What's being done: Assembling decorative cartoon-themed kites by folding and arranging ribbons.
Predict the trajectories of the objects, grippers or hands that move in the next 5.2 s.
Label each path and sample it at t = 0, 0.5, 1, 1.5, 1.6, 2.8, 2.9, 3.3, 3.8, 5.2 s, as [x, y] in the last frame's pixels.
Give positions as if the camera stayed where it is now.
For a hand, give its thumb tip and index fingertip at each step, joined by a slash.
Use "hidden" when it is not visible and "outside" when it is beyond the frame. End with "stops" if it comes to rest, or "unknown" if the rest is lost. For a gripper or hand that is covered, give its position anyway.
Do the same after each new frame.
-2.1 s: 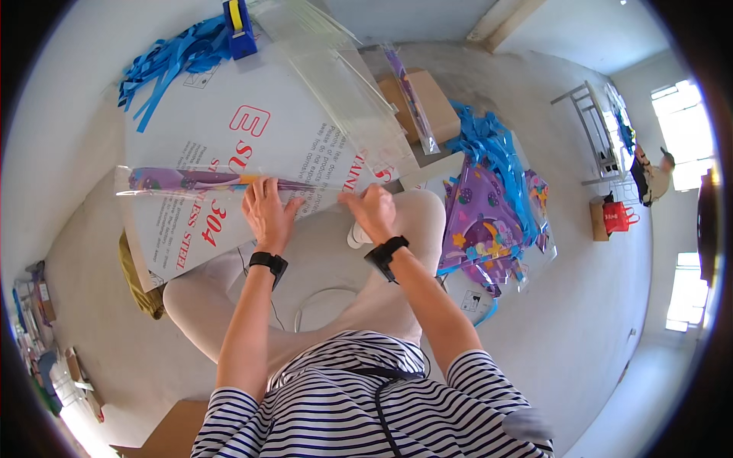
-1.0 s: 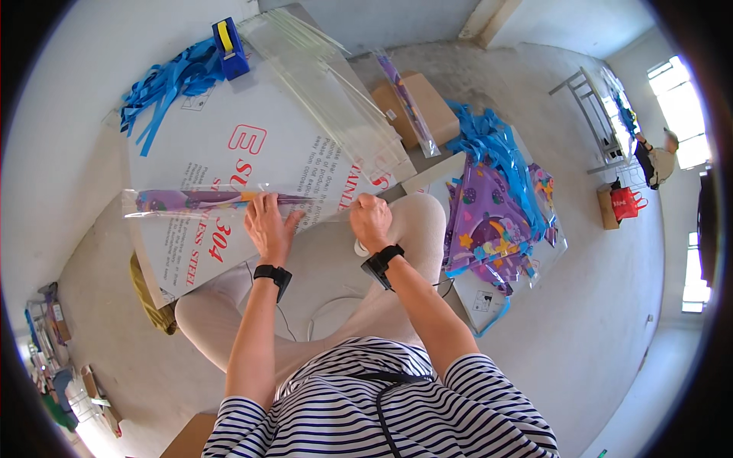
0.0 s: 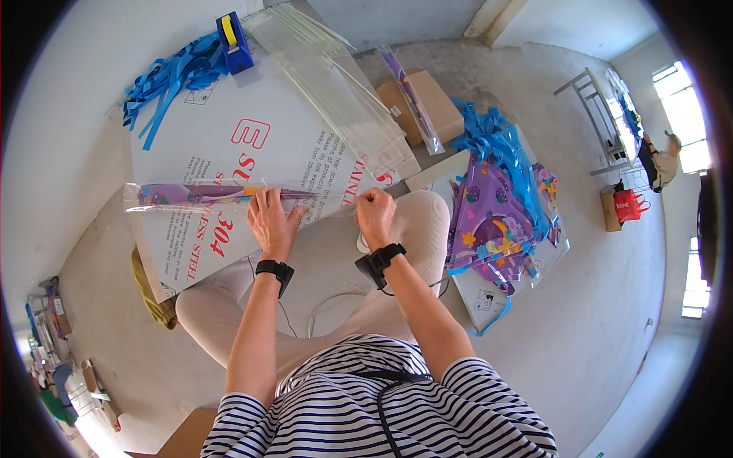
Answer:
left hand: [301, 210]/[279, 192] [301, 210]/[278, 192] [302, 209]/[279, 191] [301, 209]/[278, 191] [301, 209]/[278, 191] [300, 211]/[279, 192] [300, 211]/[279, 192] [302, 210]/[285, 189] [302, 214]/[291, 192] [312, 220]/[292, 191]
right hand: [359, 199]/[362, 203] [361, 199]/[363, 202] [375, 196]/[374, 201] [351, 197]/[362, 201] [356, 198]/[361, 200] [349, 212]/[355, 216] [350, 211]/[355, 215] [360, 211]/[360, 209] [369, 205]/[369, 202] [358, 183]/[360, 182]

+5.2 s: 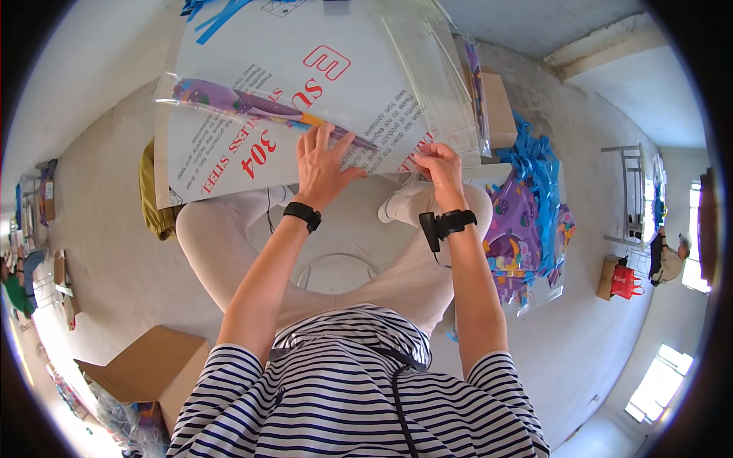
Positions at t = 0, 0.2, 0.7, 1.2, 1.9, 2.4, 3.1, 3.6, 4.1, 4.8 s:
folded purple kite in clear plastic sleeve: [286, 116] [287, 115] [286, 116] [285, 116] [288, 116] [288, 115] [287, 119] [270, 124] [269, 129] [232, 144]
left hand: [360, 172]/[353, 135] [360, 173]/[353, 136] [360, 174]/[353, 138] [361, 173]/[354, 137] [361, 172]/[354, 138] [360, 172]/[354, 137] [334, 191]/[339, 161] [299, 188]/[297, 189] [304, 172]/[306, 174] [268, 275]/[270, 269]
right hand: [418, 153]/[419, 153] [421, 152]/[419, 150] [421, 148]/[420, 150] [429, 155]/[422, 156] [430, 153]/[427, 153] [423, 150]/[434, 147] [349, 180]/[362, 166] [328, 198]/[336, 194] [323, 204]/[331, 209] [257, 197]/[261, 204]

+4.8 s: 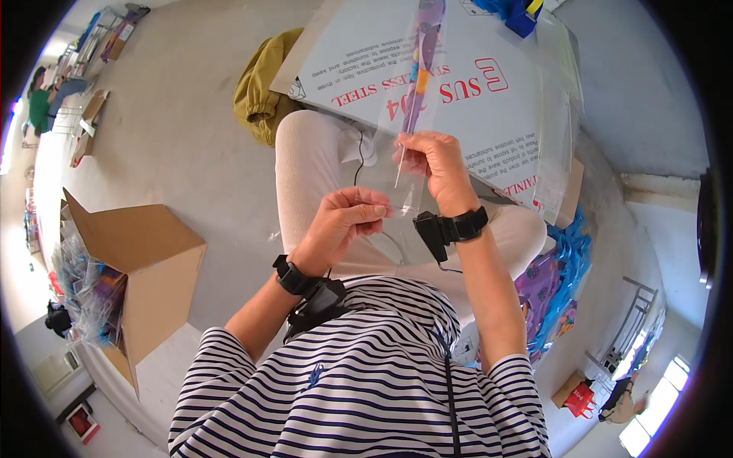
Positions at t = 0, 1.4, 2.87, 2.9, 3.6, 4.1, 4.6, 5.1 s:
folded purple kite in clear plastic sleeve: [420, 80] [428, 73] [428, 70] [428, 70] [431, 71] [439, 71] [461, 91] [467, 103]
left hand: [379, 206]/[382, 202] [391, 205]/[402, 185] [408, 169]/[413, 165] [408, 169]/[412, 165] [393, 198]/[392, 195] [339, 203]/[340, 209] [350, 146]/[351, 138] [387, 180]/[400, 163]
right hand: [403, 136]/[401, 144] [400, 120]/[399, 133] [401, 112]/[398, 125] [401, 113]/[398, 125] [403, 115]/[405, 126] [419, 119]/[416, 128] [447, 154]/[448, 158] [459, 165]/[457, 167]

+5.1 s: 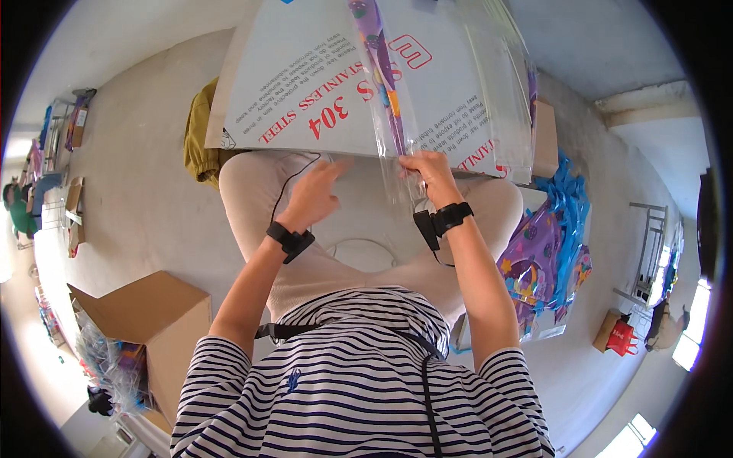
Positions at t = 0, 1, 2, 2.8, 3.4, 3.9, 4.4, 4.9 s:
folded purple kite in clear plastic sleeve: [391, 92] [379, 96] [378, 99] [376, 99] [371, 96] [357, 93] [350, 93] [349, 94]
left hand: [335, 196]/[342, 176] [383, 210]/[382, 205] [385, 189]/[377, 191] [381, 185]/[375, 187] [367, 212]/[360, 210] [293, 220]/[288, 211] [356, 212]/[364, 206] [351, 198]/[359, 199]
right hand: [402, 157]/[402, 159] [389, 157]/[387, 159] [383, 161]/[387, 164] [407, 196]/[411, 186] [376, 171]/[381, 173] [355, 166]/[362, 170] [348, 166]/[353, 168] [347, 167]/[351, 170]

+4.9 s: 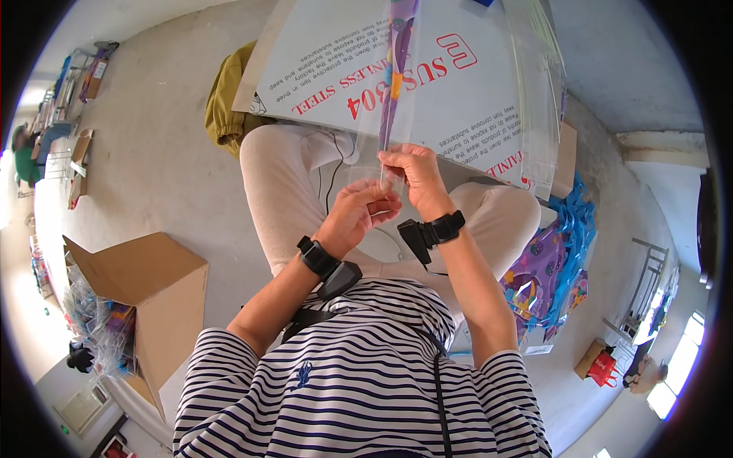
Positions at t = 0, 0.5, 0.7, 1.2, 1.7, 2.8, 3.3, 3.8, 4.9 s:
folded purple kite in clear plastic sleeve: [396, 80] [396, 81] [396, 83] [404, 84] [407, 82] [445, 74] [442, 77] [438, 71] [434, 57]
left hand: [382, 184]/[389, 187] [383, 184]/[387, 188] [384, 184]/[385, 188] [375, 176]/[376, 179] [383, 174]/[381, 179] [454, 129]/[461, 85] [452, 134]/[452, 88] [443, 110]/[448, 72] [488, 140]/[494, 132]
right hand: [382, 152]/[385, 156] [384, 152]/[385, 158] [396, 166]/[396, 171] [405, 178]/[403, 180] [406, 176]/[404, 187] [469, 186]/[470, 190] [482, 205]/[481, 207] [481, 166]/[481, 174] [480, 189]/[478, 184]

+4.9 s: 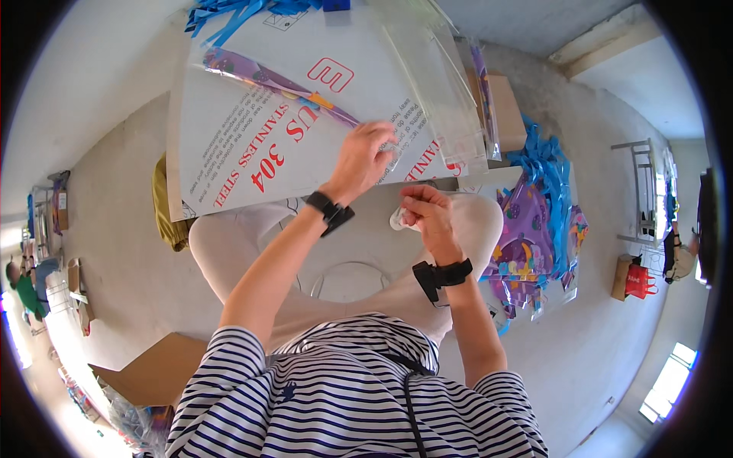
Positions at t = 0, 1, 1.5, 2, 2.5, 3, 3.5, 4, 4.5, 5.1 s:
folded purple kite in clear plastic sleeve: [307, 96] [301, 96] [302, 95] [298, 93] [295, 95] [290, 91] [298, 95] [307, 105] [337, 97] [434, 102]
left hand: [392, 150]/[395, 138] [370, 220]/[367, 218] [367, 222]/[364, 218] [346, 195]/[345, 188] [317, 108]/[296, 77] [288, 78]/[260, 59] [250, 93]/[242, 92] [284, 110]/[290, 114] [339, 83]/[335, 88] [467, 109]/[469, 104]
right hand: [407, 199]/[403, 195] [396, 189]/[408, 161] [376, 192]/[398, 151] [354, 145]/[363, 110] [340, 159]/[348, 119] [342, 161]/[352, 122] [396, 154]/[403, 132] [385, 172]/[396, 172] [422, 224]/[458, 165] [530, 228]/[518, 220]

